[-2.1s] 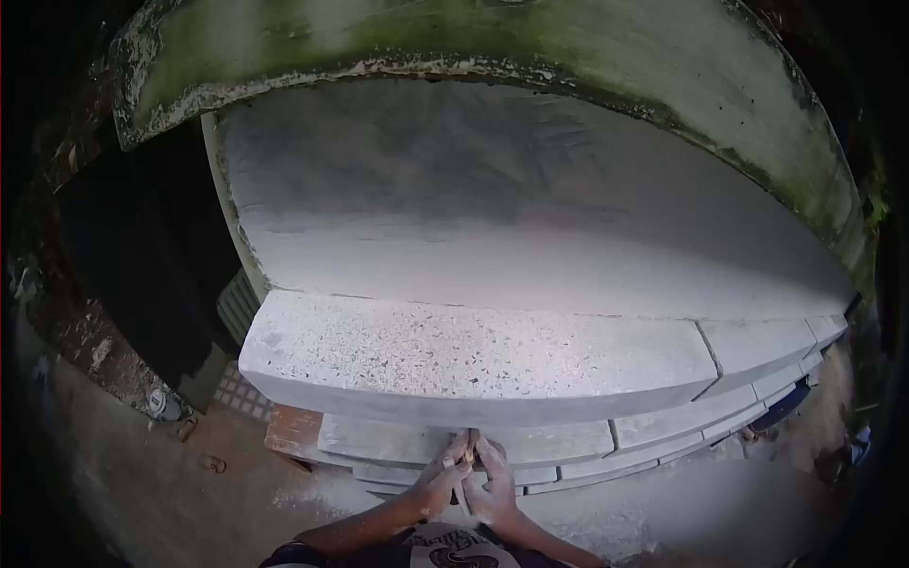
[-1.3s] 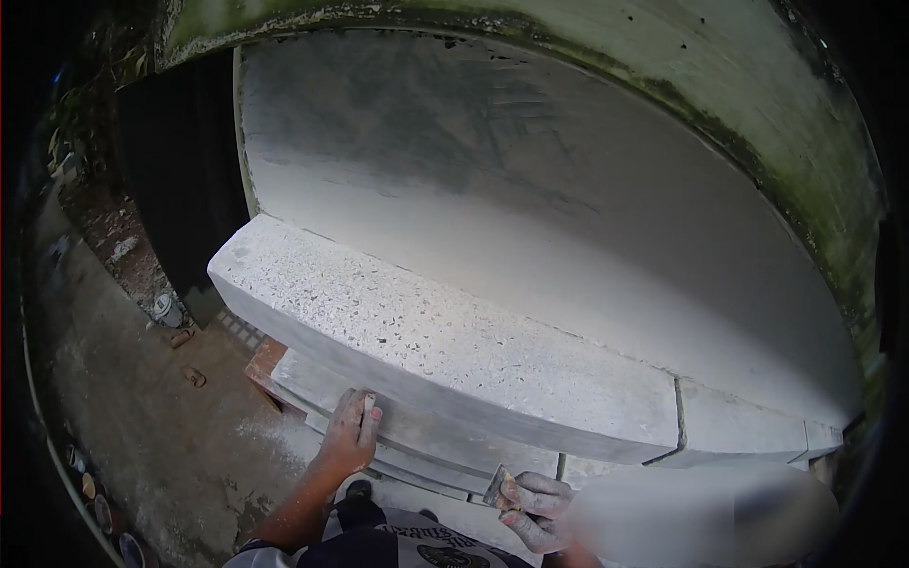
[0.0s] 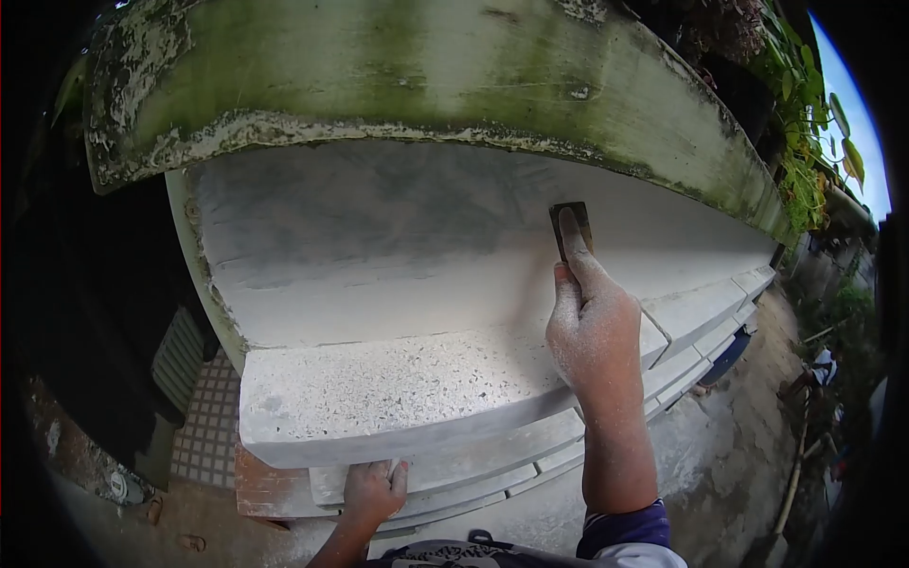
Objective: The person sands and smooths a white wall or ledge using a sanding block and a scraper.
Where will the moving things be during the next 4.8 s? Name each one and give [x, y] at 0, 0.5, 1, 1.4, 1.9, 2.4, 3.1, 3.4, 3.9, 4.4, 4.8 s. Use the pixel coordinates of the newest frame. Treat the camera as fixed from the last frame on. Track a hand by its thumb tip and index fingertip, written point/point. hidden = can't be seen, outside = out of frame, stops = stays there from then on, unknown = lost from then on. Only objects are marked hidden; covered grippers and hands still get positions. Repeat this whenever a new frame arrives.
metal scraper with dark handle: [572, 239] [592, 251] [593, 233] [586, 236] [597, 229] [581, 195] [594, 220] [593, 211] [585, 191] [589, 234] [592, 240]
left hand: [403, 465]/[393, 453] [401, 470]/[395, 461] [394, 469]/[387, 459] [394, 472]/[385, 454] [394, 480]/[387, 460] [395, 475]/[390, 461] [392, 483]/[386, 463] [396, 479]/[387, 457] stops
right hand: [565, 271]/[566, 246] [587, 285]/[586, 250] [594, 264]/[590, 218] [589, 267]/[579, 212] [596, 260]/[590, 210] [577, 228]/[573, 177] [587, 249]/[584, 230] [588, 242]/[585, 215] [581, 222]/[575, 175] [584, 274]/[577, 215] [586, 276]/[577, 221]

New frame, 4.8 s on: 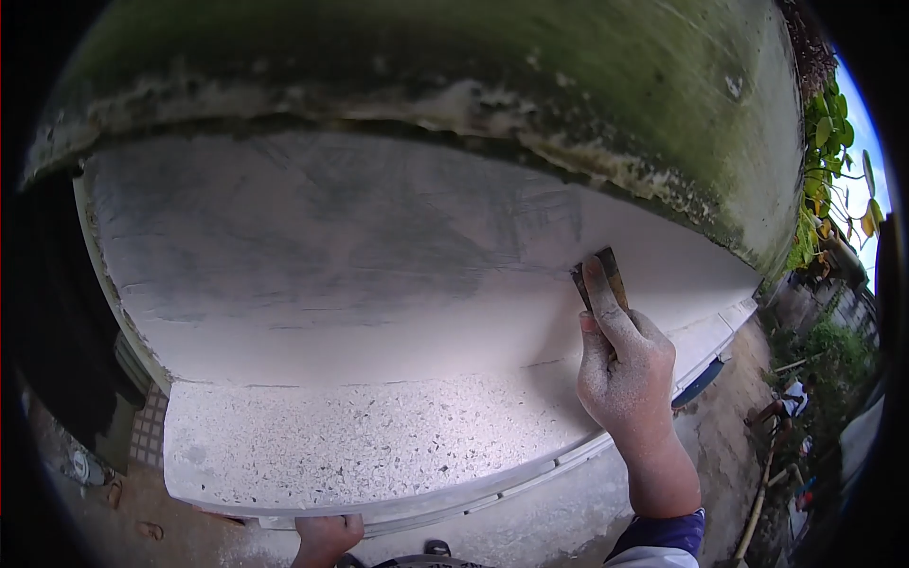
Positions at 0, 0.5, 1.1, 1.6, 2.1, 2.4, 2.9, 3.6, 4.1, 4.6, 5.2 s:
metal scraper with dark handle: [601, 285] [600, 284] [593, 253] [591, 277] [580, 260] [559, 222] [574, 294] [554, 245] [574, 243] [573, 254] [568, 235]
left hand: [348, 507]/[344, 484] [346, 507]/[340, 485] [346, 504]/[342, 496] [348, 504]/[343, 485] [350, 503]/[344, 484] [347, 506]/[340, 490] [349, 503]/[343, 494] stops
right hand: [585, 326]/[588, 260] [599, 329]/[591, 268] [596, 303]/[584, 238] [587, 324]/[577, 261] [571, 314]/[564, 243] [572, 278]/[541, 195] [567, 340]/[558, 276] [564, 304]/[543, 232] [569, 289]/[565, 209] [581, 295]/[567, 238] [586, 278]/[567, 212]

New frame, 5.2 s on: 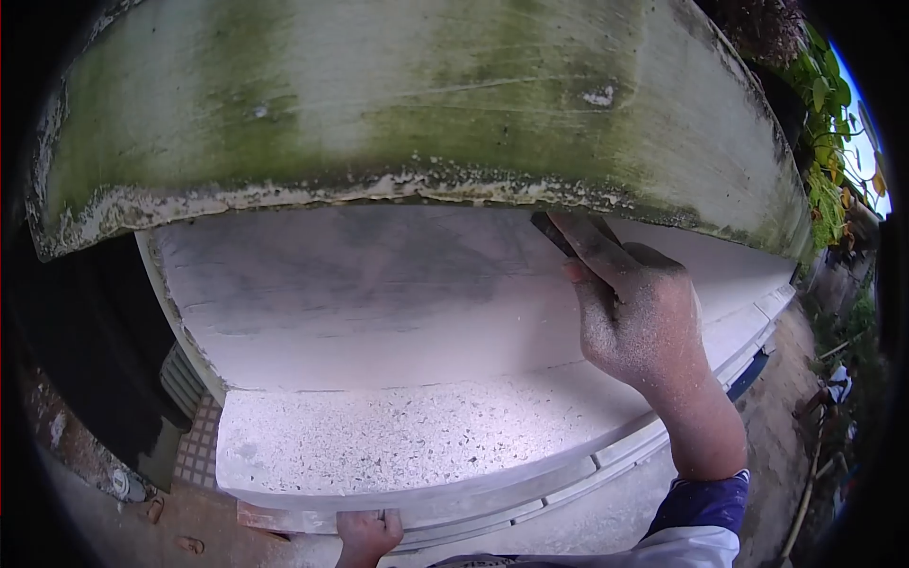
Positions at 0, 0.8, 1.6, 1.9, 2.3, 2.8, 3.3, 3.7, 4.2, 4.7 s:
metal scraper with dark handle: [571, 239] [531, 224] [561, 230] [558, 234] [526, 228] [465, 211] [502, 222] [446, 207] [467, 222] [348, 207]
right hand: [592, 276]/[568, 218] [576, 266]/[541, 223] [581, 261]/[555, 213] [586, 264]/[554, 214] [540, 249]/[513, 206] [525, 257]/[482, 203] [537, 255]/[491, 205] [499, 241]/[467, 204] [487, 249]/[440, 194] [445, 235]/[376, 185]

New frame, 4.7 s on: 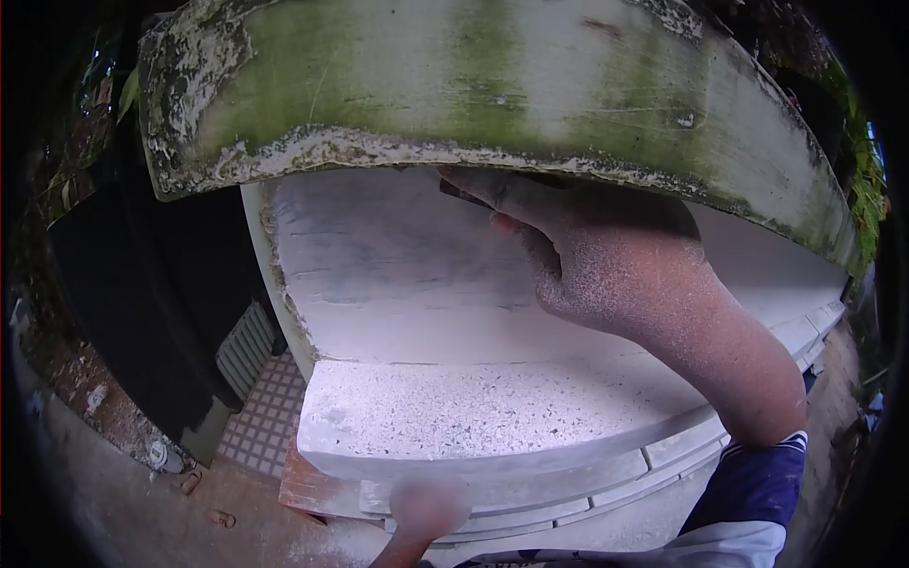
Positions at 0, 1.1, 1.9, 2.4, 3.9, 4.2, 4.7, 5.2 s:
metal scraper with dark handle: [469, 192] [348, 185] [380, 198] [357, 191] [664, 272] [695, 275] [671, 295] [653, 238]
right hand: [553, 221]/[493, 175] [422, 213]/[357, 170] [417, 225]/[352, 174] [392, 229]/[362, 177] [661, 308]/[673, 237] [685, 292]/[700, 287] [665, 314]/[680, 320] [657, 258]/[663, 275]

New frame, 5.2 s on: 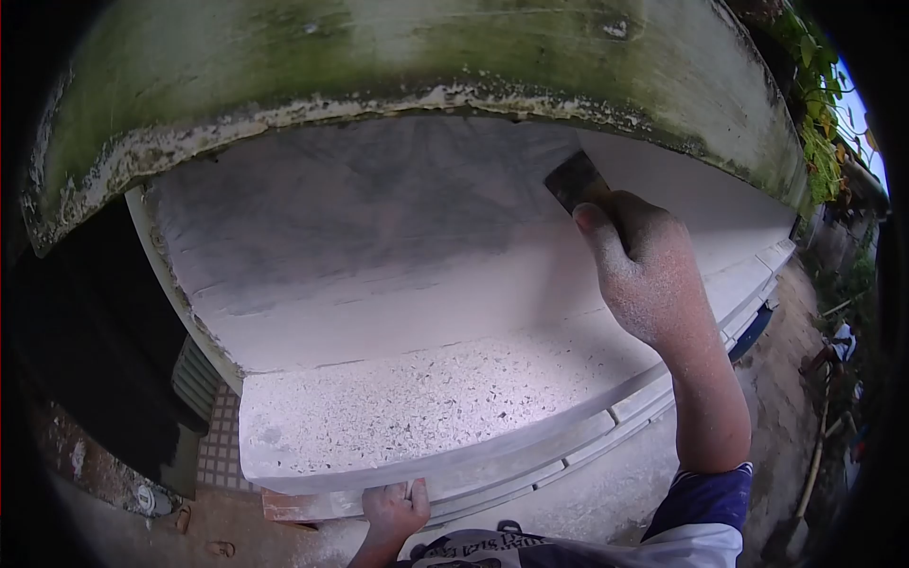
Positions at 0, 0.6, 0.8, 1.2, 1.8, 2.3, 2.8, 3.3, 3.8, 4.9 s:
metal scraper with dark handle: [584, 192] [595, 200] [608, 208] [607, 196] [588, 163] [588, 216] [567, 174] [561, 167] [545, 197] [586, 221]
right hand: [591, 213]/[600, 231] [595, 219]/[601, 241] [604, 224]/[610, 249] [607, 215]/[611, 239] [594, 191]/[596, 216] [589, 235]/[594, 252] [573, 201]/[581, 217] [564, 189]/[567, 205] [546, 214]/[553, 226] [587, 236]/[597, 257]

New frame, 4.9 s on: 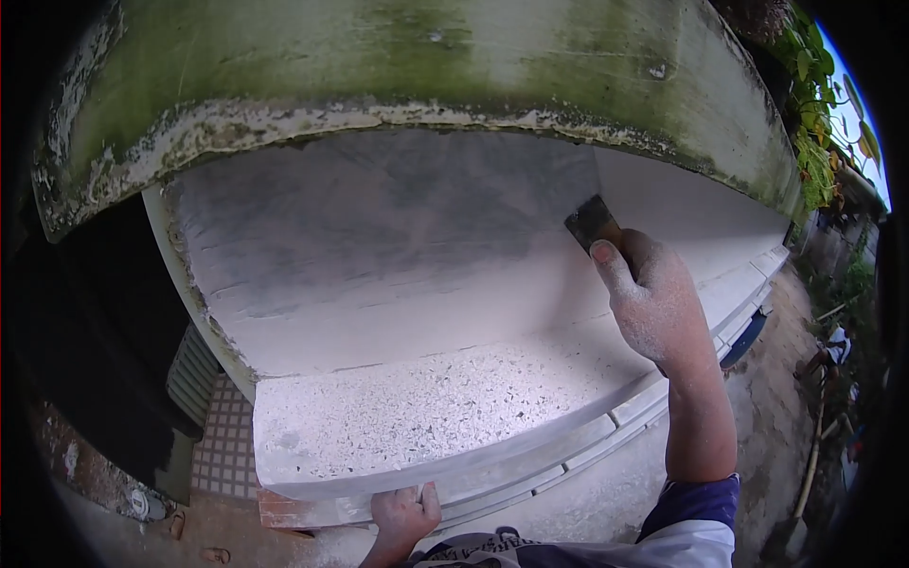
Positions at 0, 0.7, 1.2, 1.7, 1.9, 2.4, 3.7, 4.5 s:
metal scraper with dark handle: [596, 230] [597, 251] [596, 218] [562, 160] [585, 242] [587, 229] [570, 248] [617, 235]
right hand: [599, 244]/[606, 263] [596, 259]/[606, 277] [596, 232]/[604, 253] [574, 185]/[584, 211] [587, 250]/[594, 261] [591, 242]/[600, 264] [562, 260]/[584, 272] [613, 253]/[635, 257]

